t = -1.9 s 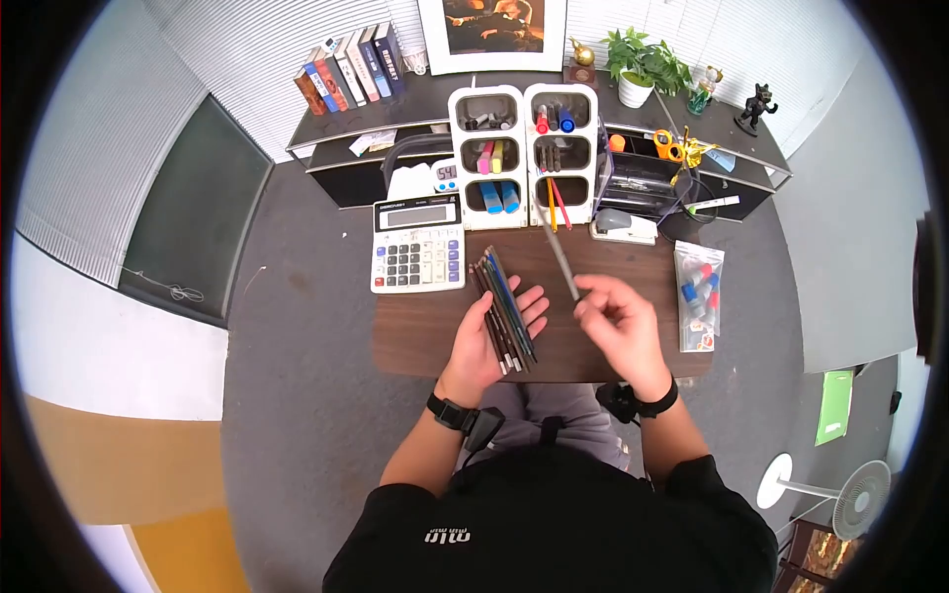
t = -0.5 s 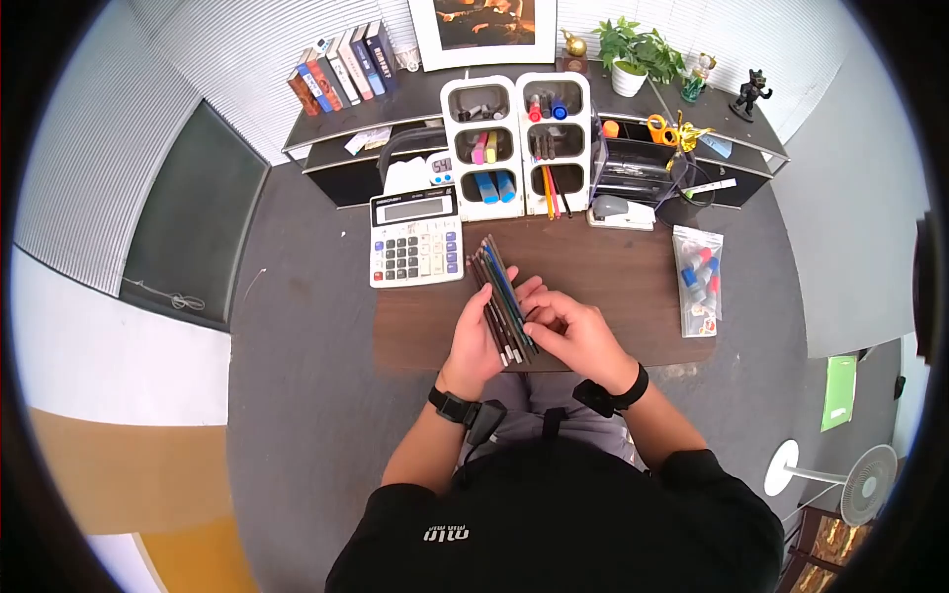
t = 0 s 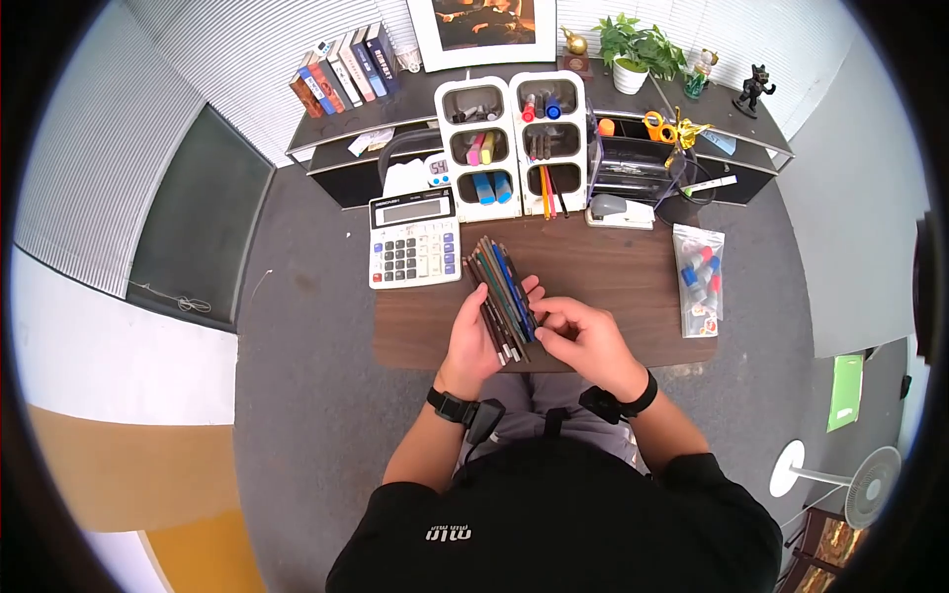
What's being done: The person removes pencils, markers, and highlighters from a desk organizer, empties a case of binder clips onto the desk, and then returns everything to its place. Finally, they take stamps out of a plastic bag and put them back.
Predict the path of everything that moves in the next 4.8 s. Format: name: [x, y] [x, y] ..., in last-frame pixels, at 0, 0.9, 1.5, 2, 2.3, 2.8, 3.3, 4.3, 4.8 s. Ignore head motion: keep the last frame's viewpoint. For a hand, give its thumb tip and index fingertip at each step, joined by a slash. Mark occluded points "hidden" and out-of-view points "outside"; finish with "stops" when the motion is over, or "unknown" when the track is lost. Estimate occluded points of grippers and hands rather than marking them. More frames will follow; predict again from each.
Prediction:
black pencil: [520, 294] [560, 196] [563, 193] [563, 193] [563, 193] hidden hidden hidden hidden
blue pencil: [508, 291] [517, 293] [510, 287] [585, 229] [569, 194] stops
dark green pencil: hidden hidden hidden hidden hidden [502, 288] [501, 285] [551, 196] [551, 196]
right hand: [542, 335]/[536, 311] [575, 204]/[571, 199] [530, 335]/[534, 321] [603, 282]/[601, 259] [584, 211]/[579, 206] [540, 317]/[539, 306] [528, 333]/[525, 313] [584, 263]/[580, 254] [526, 337]/[531, 334]

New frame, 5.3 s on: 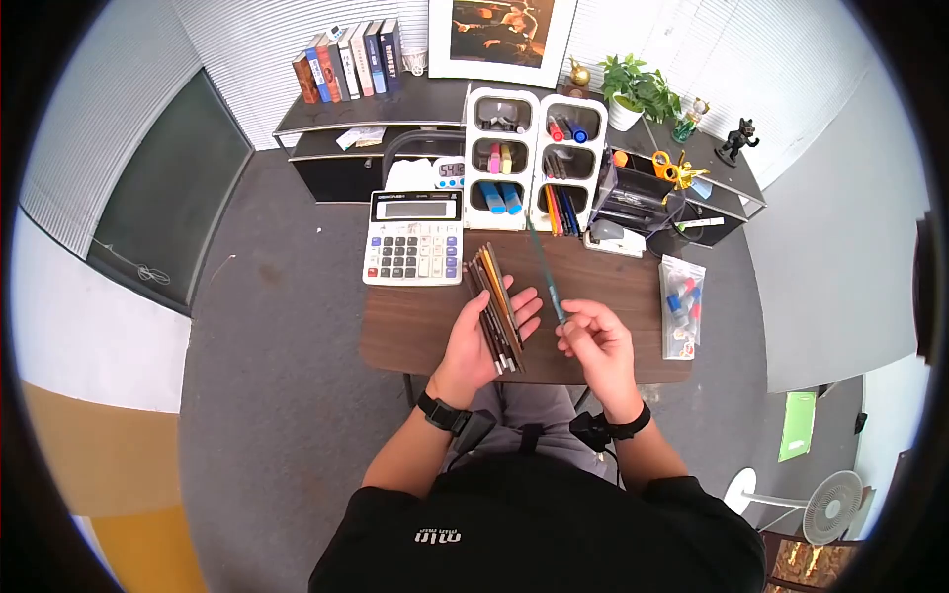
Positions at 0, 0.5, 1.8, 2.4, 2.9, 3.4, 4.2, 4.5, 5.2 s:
bunch of colored pencils: [494, 308] [492, 308] [515, 264] [496, 302] stops
teal pencil: [549, 277] [551, 225] [553, 212] [553, 212] [553, 212] hidden hidden hidden hidden
reddish brown pencil: hidden hidden [530, 265] [505, 294] [531, 282] [569, 234] [561, 226] [563, 224] hidden
left hand: [482, 290]/[512, 278] [482, 292]/[511, 279] [513, 242]/[525, 233] [492, 289]/[507, 272] [494, 293]/[512, 275] [491, 290]/[510, 273] [494, 285]/[516, 274] [493, 287]/[512, 273] [489, 290]/[509, 276]
right hand: [567, 329]/[563, 306] [562, 258]/[558, 243] [563, 330]/[559, 312] [541, 355]/[543, 328] [564, 339]/[559, 325] [566, 267]/[560, 249] [547, 264]/[548, 250] [551, 265]/[546, 242] [546, 357]/[539, 331]

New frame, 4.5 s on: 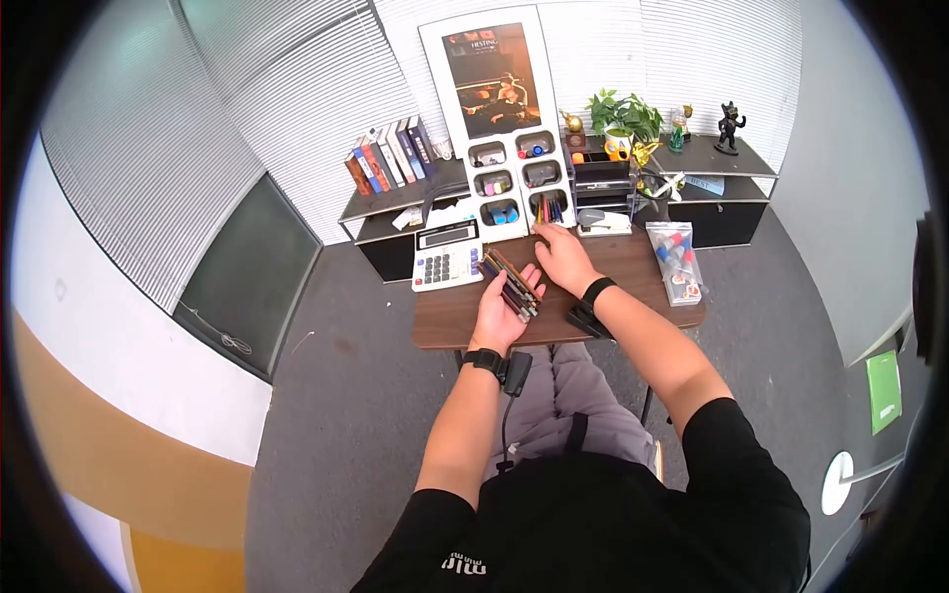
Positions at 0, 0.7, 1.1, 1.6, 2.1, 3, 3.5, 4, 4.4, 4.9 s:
brown pencil: hidden [513, 280] [518, 276] [571, 214] [560, 211] [562, 210] [562, 210] [562, 210] [562, 210] hidden
gray-brown pencil: hidden hidden hidden hidden hidden [521, 280] [572, 216] [561, 206] stops
right hand: [540, 243]/[535, 230] [545, 306]/[537, 289] [548, 301]/[541, 288] [576, 231]/[577, 222] [561, 219]/[561, 211] [547, 298]/[539, 287] [584, 235]/[582, 227] [568, 205]/[569, 202] [569, 218]/[569, 211] [540, 305]/[533, 288]

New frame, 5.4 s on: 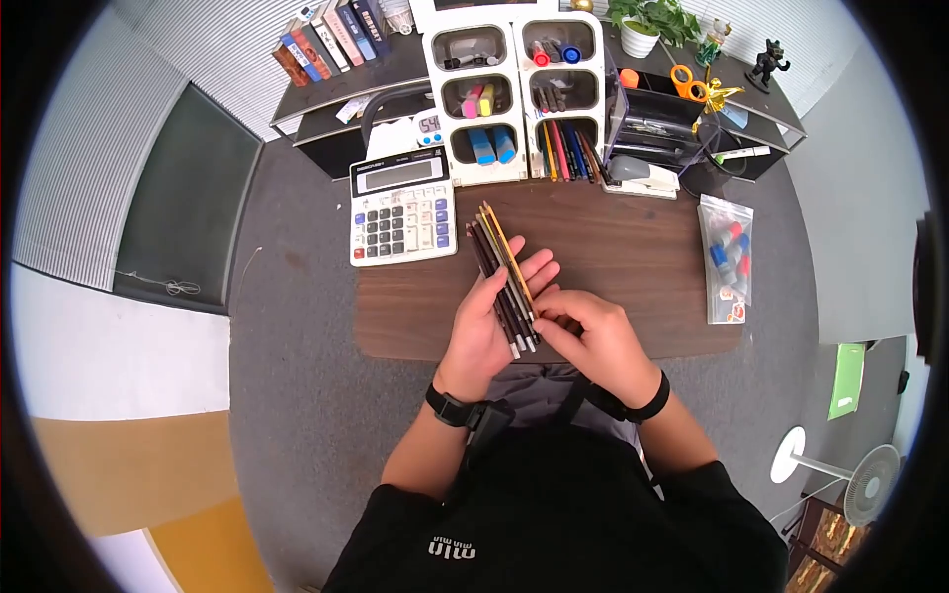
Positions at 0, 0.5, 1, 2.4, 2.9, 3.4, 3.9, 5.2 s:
dark brown pencil: hidden [523, 265] [608, 249] [583, 156] hidden hidden hidden hidden
orange pencil: [509, 255] [511, 256] [514, 265] [519, 264] [603, 189] [582, 169] [570, 151] [570, 151]
black pencil: hidden hidden hidden [513, 273] hidden hidden hidden [589, 167]
right hand: [546, 328]/[540, 305] [546, 329]/[539, 303] [638, 294]/[635, 281] [555, 314]/[548, 300] [627, 243]/[626, 224] [598, 208]/[595, 190] [583, 273]/[582, 250] [597, 206]/[595, 182]

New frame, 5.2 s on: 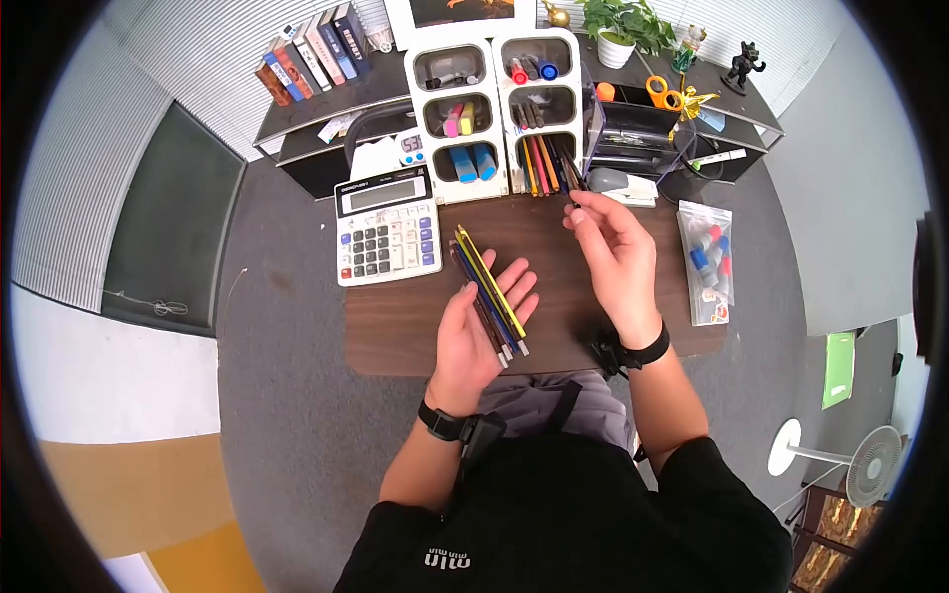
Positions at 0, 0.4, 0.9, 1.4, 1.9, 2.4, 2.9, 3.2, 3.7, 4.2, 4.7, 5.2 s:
yellow pencil: [492, 282] [492, 282] [492, 282] [492, 282] [499, 271] [563, 191] [554, 182] [548, 187] [548, 181] [538, 167] stops
dark brown pencil with white end: hidden hidden hidden hidden [498, 299] [498, 296] [499, 296] [499, 296] [499, 295] [499, 294] [494, 287] [553, 233]
right hand: [577, 218]/[575, 194] [571, 219]/[569, 197] [573, 242]/[573, 223] [532, 317]/[522, 295] [549, 319]/[539, 311] [587, 235]/[580, 217] [568, 227]/[565, 207] [563, 231]/[561, 209] [563, 234]/[562, 209] [568, 250]/[573, 220] [524, 335]/[516, 320] [570, 265]/[558, 248]

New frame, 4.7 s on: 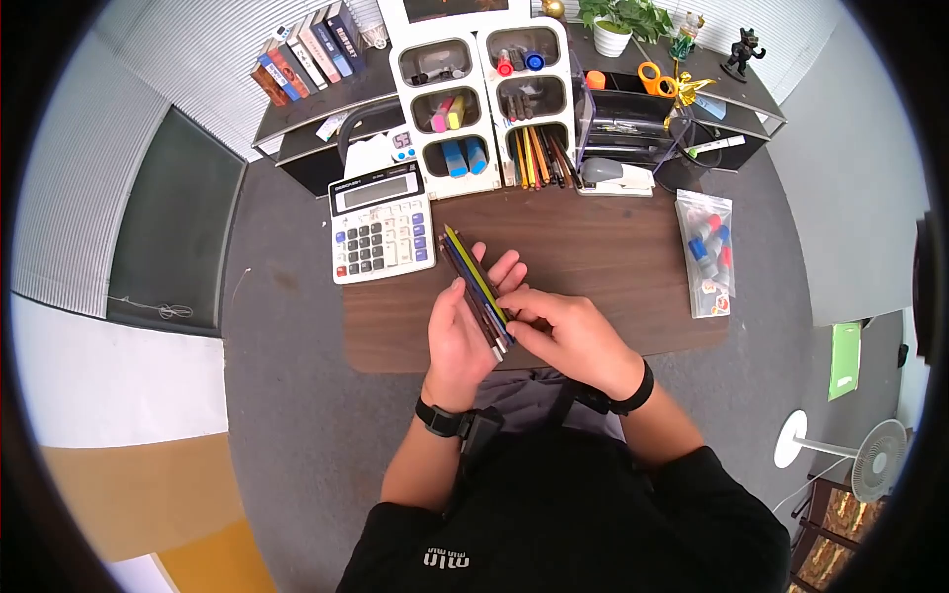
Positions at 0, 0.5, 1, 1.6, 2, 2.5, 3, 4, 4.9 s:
dark brown pencil with white end: [486, 282] [543, 227] [540, 188] [534, 182] [536, 175] stops
olive green pencil: [476, 276] hidden hidden hidden hidden [480, 280] [513, 248] [520, 160] [520, 160]
navy blue pencil: [476, 288] hidden hidden hidden hidden [475, 289] [480, 291] [480, 290] [536, 232]
right hand: [515, 330]/[508, 315] [561, 258]/[548, 241] [545, 230]/[540, 200] [541, 219]/[539, 191] [552, 222]/[549, 200] [517, 337]/[509, 318] [566, 314]/[566, 297] [527, 320]/[518, 299] [577, 298]/[575, 282]

